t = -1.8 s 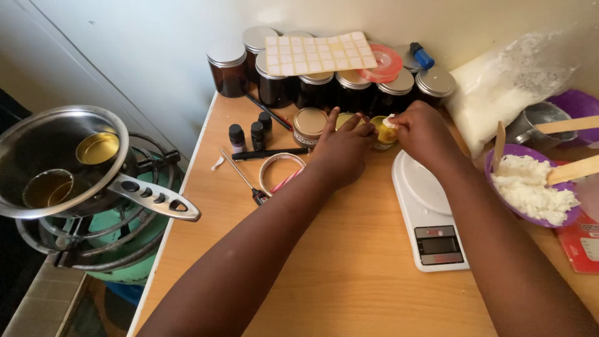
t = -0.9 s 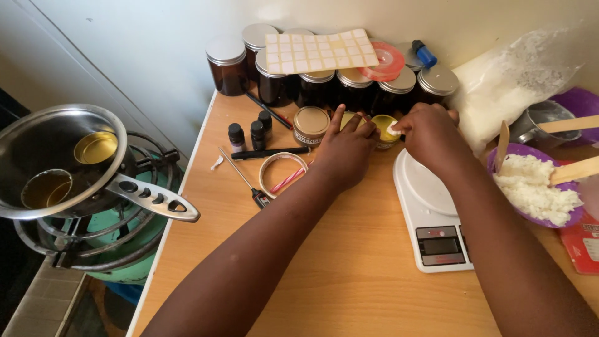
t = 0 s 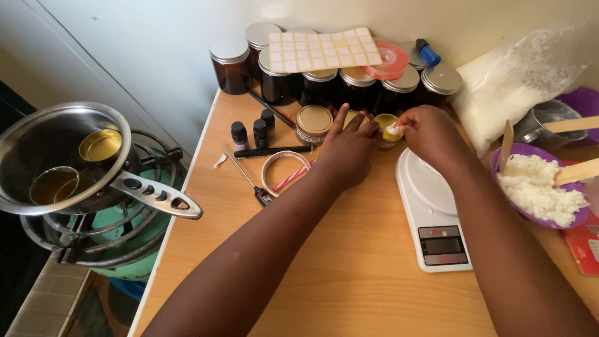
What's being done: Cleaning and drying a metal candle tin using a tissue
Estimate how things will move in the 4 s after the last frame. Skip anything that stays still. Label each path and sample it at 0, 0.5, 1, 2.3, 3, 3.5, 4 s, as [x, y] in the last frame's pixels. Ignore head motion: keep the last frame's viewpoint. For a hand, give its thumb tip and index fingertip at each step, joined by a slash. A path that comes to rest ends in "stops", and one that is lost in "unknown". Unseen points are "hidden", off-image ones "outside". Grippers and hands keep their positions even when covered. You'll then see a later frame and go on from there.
small crumpled white tissue: [394, 129] [392, 132] [390, 121] [381, 121] [405, 110] stops
left hand: [366, 158]/[379, 133] [365, 155]/[378, 134] [364, 154]/[376, 133] [374, 178]/[376, 148] [377, 174]/[378, 145] [381, 169]/[378, 151] [394, 153]/[389, 131]
right hand: [399, 130]/[397, 127] [397, 127]/[393, 130] [397, 126]/[394, 124] [390, 126]/[384, 122] [413, 112]/[407, 104] [383, 129]/[370, 129] [420, 115]/[414, 109]

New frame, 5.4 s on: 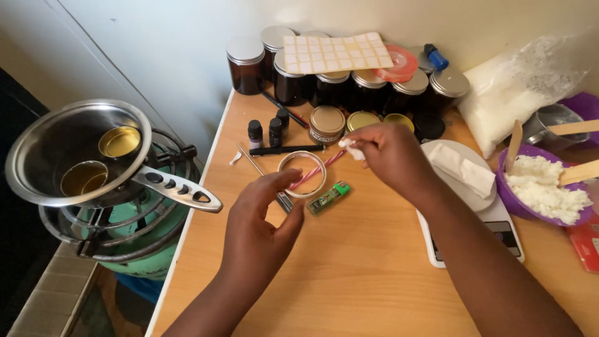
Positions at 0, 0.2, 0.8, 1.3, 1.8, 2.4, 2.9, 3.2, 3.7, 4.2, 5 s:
shallow gold metal tin lid: [120, 141] [120, 141] [125, 140] [127, 139] [100, 132] [68, 131] [281, 129] [361, 191] [356, 190] [348, 179] [367, 189]
small crumpled white tissue: [351, 148] [349, 159] [340, 157] [340, 157] [342, 156] [340, 155] [354, 199] [348, 212] [350, 207] [353, 202] [382, 172]
left hand: [299, 202]/[300, 176] [328, 212]/[335, 186] [140, 124]/[138, 130] [123, 155]/[122, 152] [97, 133]/[94, 135] [51, 117]/[49, 118] [251, 143]/[263, 132] [344, 202]/[346, 205] [341, 209]/[348, 214] [326, 214]/[341, 198] [344, 209]/[357, 208]
right hand: [351, 143]/[343, 138] [342, 159]/[356, 162] [342, 153]/[334, 150] [340, 152]/[335, 149] [342, 150]/[336, 149] [341, 149]/[333, 147] [369, 198]/[356, 191] [380, 180]/[357, 203] [413, 176]/[361, 185] [409, 200]/[341, 189] [421, 216]/[382, 166]

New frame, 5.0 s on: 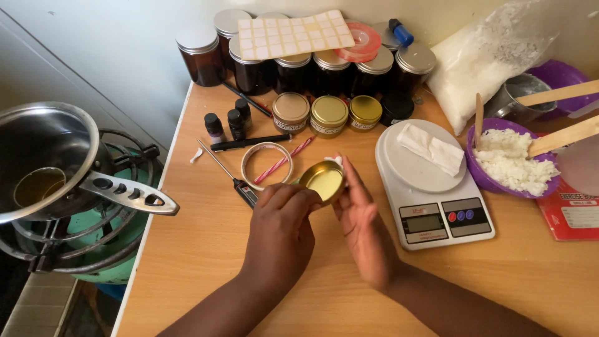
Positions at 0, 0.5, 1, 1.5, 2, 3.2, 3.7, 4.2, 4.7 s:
shallow gold metal tin lid: [322, 182] [321, 182] [340, 194] [341, 189] [333, 191] [326, 196] stops
small crumpled white tissue: [338, 162] [338, 171] [318, 182] [344, 191] [369, 200] [327, 201] [328, 187] [341, 193] [340, 210]
left hand: [306, 203]/[319, 201] [299, 197]/[315, 200] [318, 198]/[323, 212] [320, 200]/[321, 207] [321, 198]/[316, 203] [338, 206]/[323, 185] [337, 214]/[323, 188] [342, 214]/[323, 186] [335, 209]/[323, 184]
right hand: [375, 207]/[342, 155] [368, 219]/[340, 156] [361, 163]/[325, 174] [360, 163]/[327, 181] [362, 170]/[358, 196] [348, 209]/[342, 219] [357, 208]/[347, 221] [357, 205]/[353, 207] [351, 210]/[346, 224]

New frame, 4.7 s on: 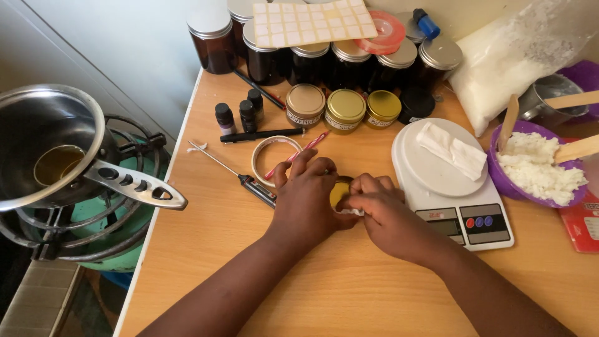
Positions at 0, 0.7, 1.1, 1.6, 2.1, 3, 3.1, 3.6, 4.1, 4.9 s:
small crumpled white tissue: [353, 211] [354, 193] [353, 199] [352, 205] [344, 183] [355, 190] [351, 187] [346, 198] [341, 199] [334, 201]
left hand: [349, 210]/[337, 182] [353, 211]/[337, 181] [349, 213]/[338, 184] [353, 216]/[335, 182] [354, 214]/[334, 181] [368, 217]/[346, 167] [359, 204]/[349, 179] [343, 218]/[327, 175] [355, 223]/[339, 188] [346, 223]/[338, 178]
right hand: [365, 212]/[359, 225] [369, 208]/[366, 216] [362, 209]/[356, 225] [370, 210]/[365, 224] [376, 208]/[360, 207] [363, 180]/[356, 173] [363, 182]/[359, 173] [361, 190]/[353, 188] [356, 214]/[350, 223] [359, 207]/[349, 224]

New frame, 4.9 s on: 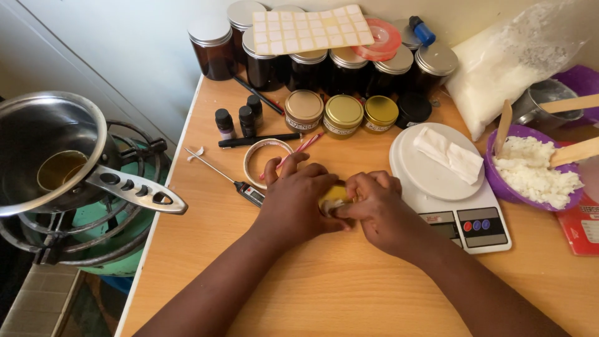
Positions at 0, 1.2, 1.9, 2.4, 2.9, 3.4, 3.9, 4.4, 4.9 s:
shallow gold metal tin lid: [335, 199] [337, 205] [337, 204] [336, 201] [335, 202] [336, 203] [348, 180] [355, 200] [358, 210]
small crumpled white tissue: [332, 205] hidden [342, 191] [344, 200] [346, 209] [347, 219] [397, 167] [364, 177] [357, 191]
left hand: [344, 227]/[336, 182] [345, 223]/[338, 188] [344, 224]/[338, 189] [343, 225]/[339, 190] [344, 225]/[339, 191] [346, 227]/[336, 189] [366, 206]/[344, 165] [369, 232]/[349, 175] [375, 244]/[360, 173]
right hand: [357, 211]/[347, 228] [368, 217]/[348, 210] [367, 209]/[357, 214] [358, 215]/[345, 225] [357, 220]/[349, 233] [352, 223]/[352, 223] [399, 174]/[395, 160] [369, 191]/[361, 171] [366, 196]/[345, 180]

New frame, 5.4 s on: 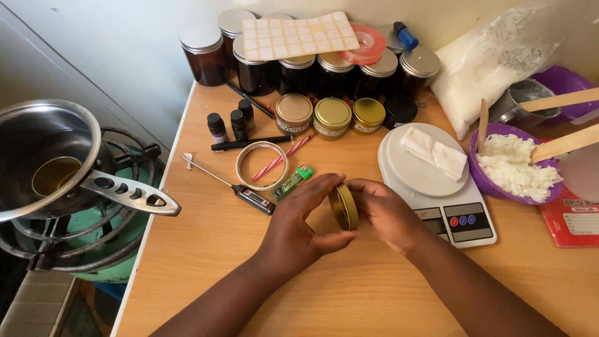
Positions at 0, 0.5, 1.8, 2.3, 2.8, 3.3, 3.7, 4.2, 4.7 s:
shallow gold metal tin lid: [343, 206] [310, 180] [315, 182] [323, 179] [333, 209] [325, 200] [328, 211] [353, 200] [354, 206]
small crumpled white tissue: [336, 199] [334, 208] [340, 232] [340, 232] [340, 232] [340, 232] hidden hidden hidden
large folded white tissue: [433, 154] [433, 154] [403, 139] [338, 196] [343, 210] [363, 181] [333, 228] [349, 216] [357, 215]
left hand: [358, 236]/[344, 174] [334, 204]/[305, 151] [289, 171]/[319, 169] [315, 186]/[322, 168] [344, 251]/[334, 184] [334, 227]/[332, 180] [338, 240]/[337, 198] [343, 215]/[324, 181] [346, 225]/[338, 188]
right hand: [348, 193]/[334, 191] [340, 203]/[330, 202] [412, 148]/[409, 137] [342, 208]/[318, 202] [356, 191]/[337, 178] [373, 177]/[363, 159] [347, 227]/[325, 176] [370, 175]/[338, 169] [365, 174]/[347, 177]

